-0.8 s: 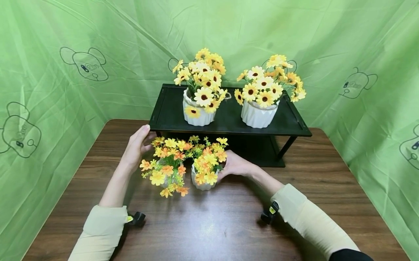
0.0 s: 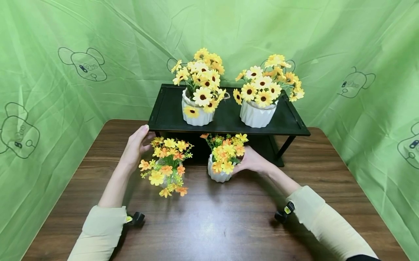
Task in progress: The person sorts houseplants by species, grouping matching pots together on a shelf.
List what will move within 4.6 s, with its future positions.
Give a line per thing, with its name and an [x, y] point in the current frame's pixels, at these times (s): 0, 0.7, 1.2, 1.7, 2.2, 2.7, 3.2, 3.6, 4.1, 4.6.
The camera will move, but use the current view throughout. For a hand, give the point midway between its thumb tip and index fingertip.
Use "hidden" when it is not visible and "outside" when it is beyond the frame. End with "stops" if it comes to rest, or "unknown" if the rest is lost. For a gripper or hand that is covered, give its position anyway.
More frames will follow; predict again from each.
small white ribbed pot of orange and yellow flowers: [223, 158] [237, 152] [240, 149] stops
right hand: [227, 163] [241, 152] [244, 149] [245, 145] [246, 145] [246, 145] [247, 145] [253, 145] [256, 154] [239, 164]

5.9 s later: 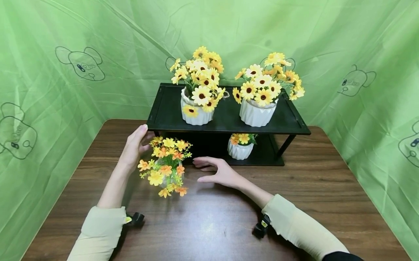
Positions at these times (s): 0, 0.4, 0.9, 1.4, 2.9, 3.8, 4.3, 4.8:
small white ribbed pot of orange and yellow flowers: [166, 167] [166, 167] [166, 167] [167, 167] [186, 155] [192, 147] stops
right hand: [195, 171] [182, 171] [177, 170] [177, 173] [199, 161] [200, 149] stops

